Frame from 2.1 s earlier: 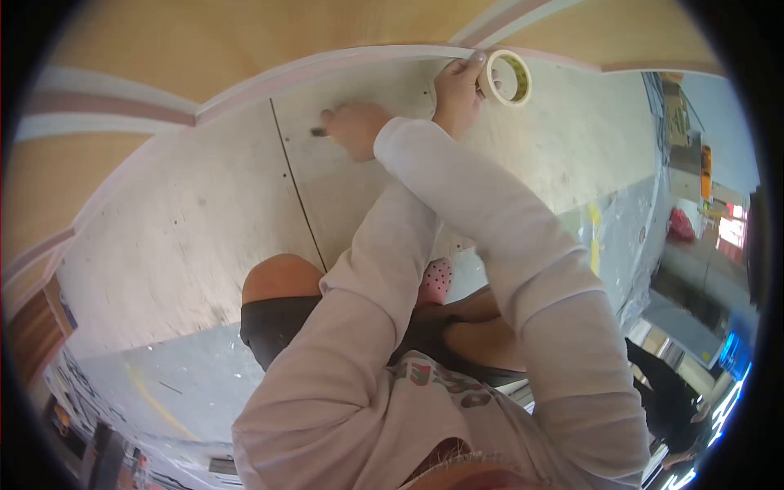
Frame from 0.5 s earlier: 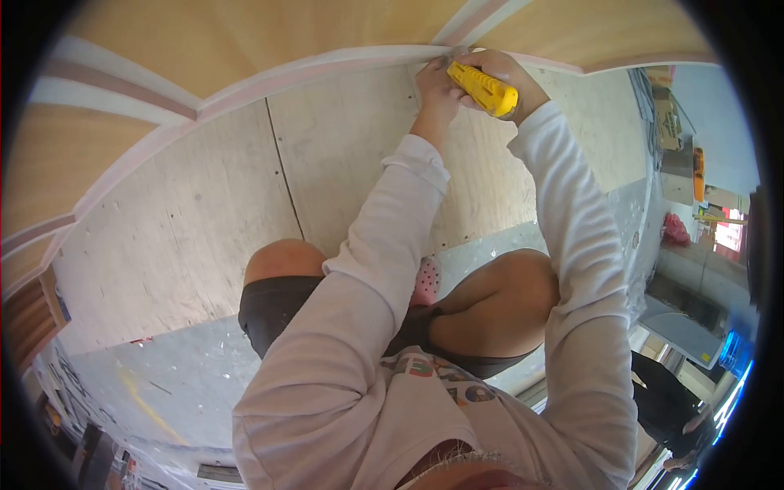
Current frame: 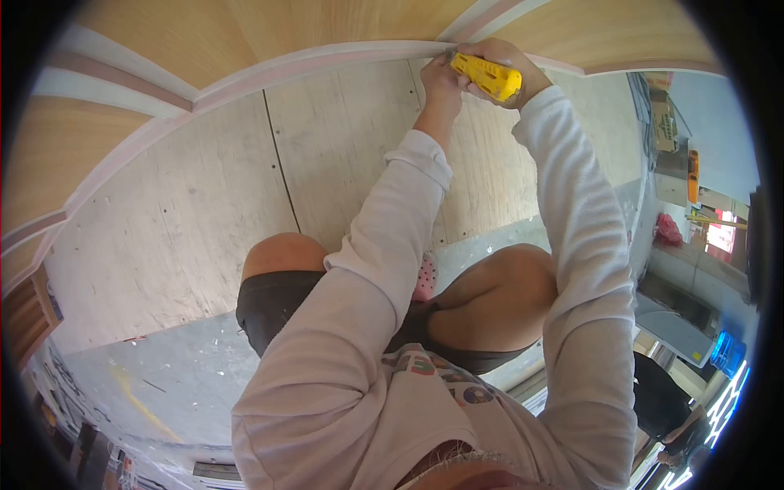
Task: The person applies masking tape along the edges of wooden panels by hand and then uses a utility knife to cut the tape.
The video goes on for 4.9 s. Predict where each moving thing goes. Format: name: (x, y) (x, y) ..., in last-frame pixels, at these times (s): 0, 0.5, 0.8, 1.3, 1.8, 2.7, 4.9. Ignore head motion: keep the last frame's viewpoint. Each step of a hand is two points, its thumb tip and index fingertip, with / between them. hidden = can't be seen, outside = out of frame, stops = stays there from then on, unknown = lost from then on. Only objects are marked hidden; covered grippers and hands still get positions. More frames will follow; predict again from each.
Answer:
roll of cream masking tape: hidden hidden (505, 87) (431, 150) (414, 165) stops
yellow utility knife: (485, 75) (484, 74) (532, 143) hidden hidden (502, 179) (502, 179)
left hand: (455, 54)/(459, 47) (445, 56)/(456, 54) (483, 72)/(477, 80) (417, 127)/(411, 127) (370, 146)/(347, 128) (235, 72)/(225, 65) unknown
right hand: (458, 42)/(451, 58) (464, 29)/(456, 36) (516, 92)/(509, 96) (459, 143)/(467, 115) (401, 54)/(421, 34) (427, 91)/(430, 85) unknown

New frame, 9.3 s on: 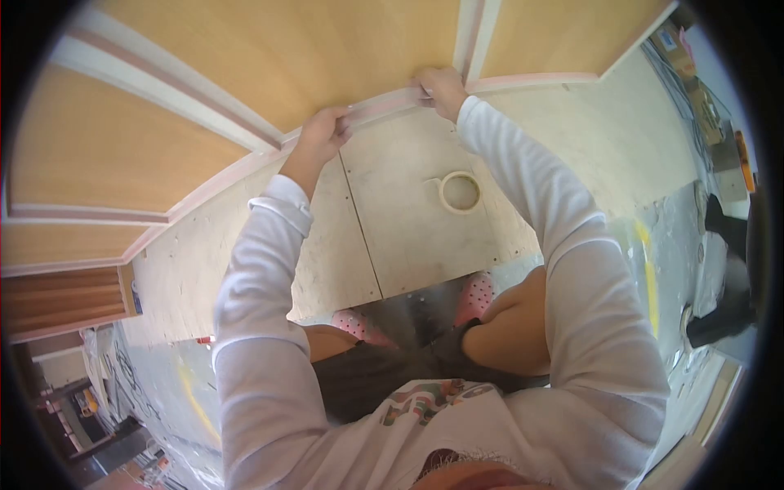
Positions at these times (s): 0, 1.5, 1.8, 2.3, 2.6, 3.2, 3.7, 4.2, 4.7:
roll of cream masking tape: (459, 191) (483, 213) (414, 168) (479, 198) (500, 217) (601, 141) (562, 124) (508, 106) (596, 60)
yellow utility knife: (541, 185) (541, 185) (541, 185) (551, 154) (545, 157) stops
left hand: (348, 105)/(345, 103) (457, 180)/(463, 170) (420, 179)/(431, 171) (468, 185)/(478, 158) (497, 170)/(490, 135) (603, 116)/(601, 94) (566, 102)/(563, 77) (501, 93)/(479, 84) (586, 25)/(562, 13)
right hand: (412, 81)/(412, 81) (494, 243)/(493, 209) (531, 204)/(542, 185) (510, 149)/(510, 136) (504, 197)/(481, 132) (583, 136)/(606, 102) (553, 116)/(556, 87) (527, 107)/(512, 87) (612, 65)/(599, 47)

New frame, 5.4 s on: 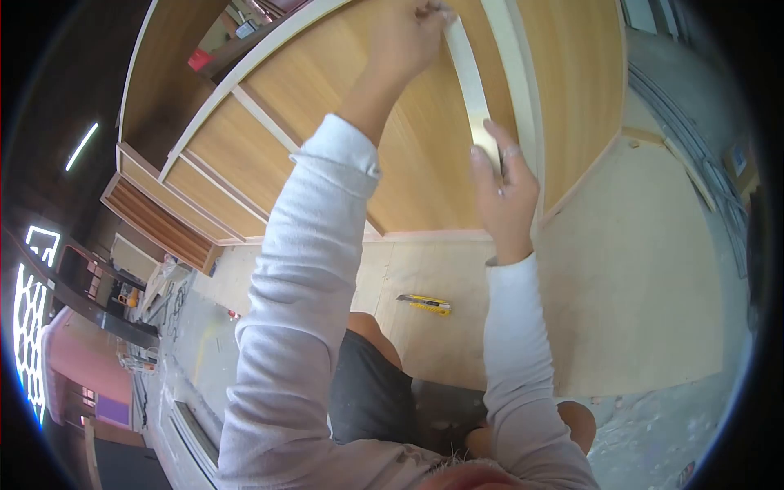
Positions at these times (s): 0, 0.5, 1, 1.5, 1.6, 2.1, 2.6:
roll of cream masking tape: (488, 147) (496, 99) (497, 93) (498, 91) (500, 92) (488, 119) (492, 135)
left hand: (445, 17)/(438, 9) outside outside outside outside outside outside
right hand: (479, 150)/(490, 126) (488, 98)/(498, 73) (488, 86)/(498, 65) (491, 85)/(502, 63) (493, 88)/(503, 65) (483, 101)/(490, 73) (487, 123)/(496, 93)

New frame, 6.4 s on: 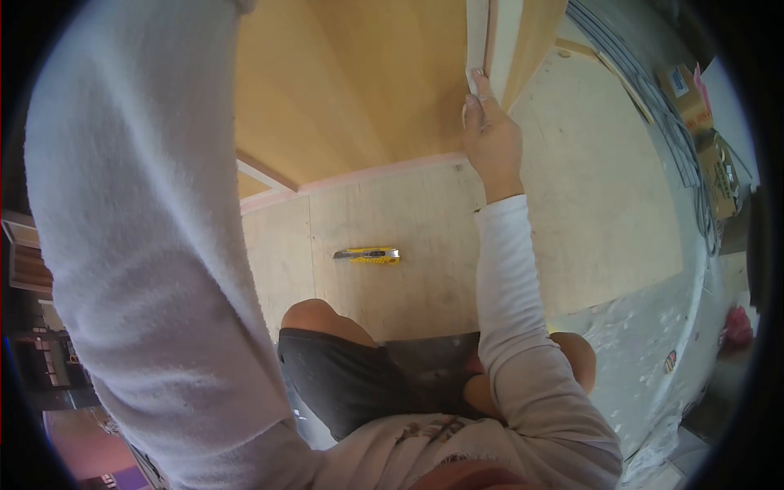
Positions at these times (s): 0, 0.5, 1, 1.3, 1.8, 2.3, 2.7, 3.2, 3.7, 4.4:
roll of cream masking tape: hidden hidden hidden (469, 109) (468, 112) (479, 112) (468, 200) (459, 187) (464, 190) (467, 191)

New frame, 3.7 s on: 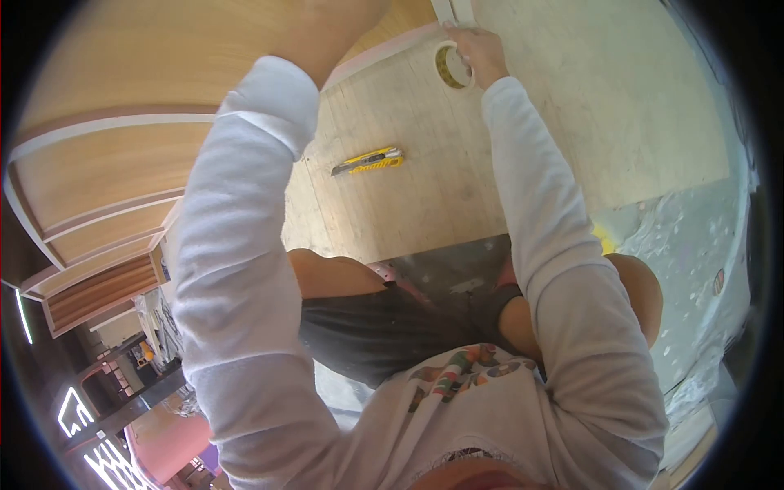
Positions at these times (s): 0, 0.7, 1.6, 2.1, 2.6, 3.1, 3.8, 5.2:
left hand: outside outside (431, 19)/outside (427, 16)/outside (429, 17)/outside (430, 21)/outside (423, 33)/(438, 14) unknown

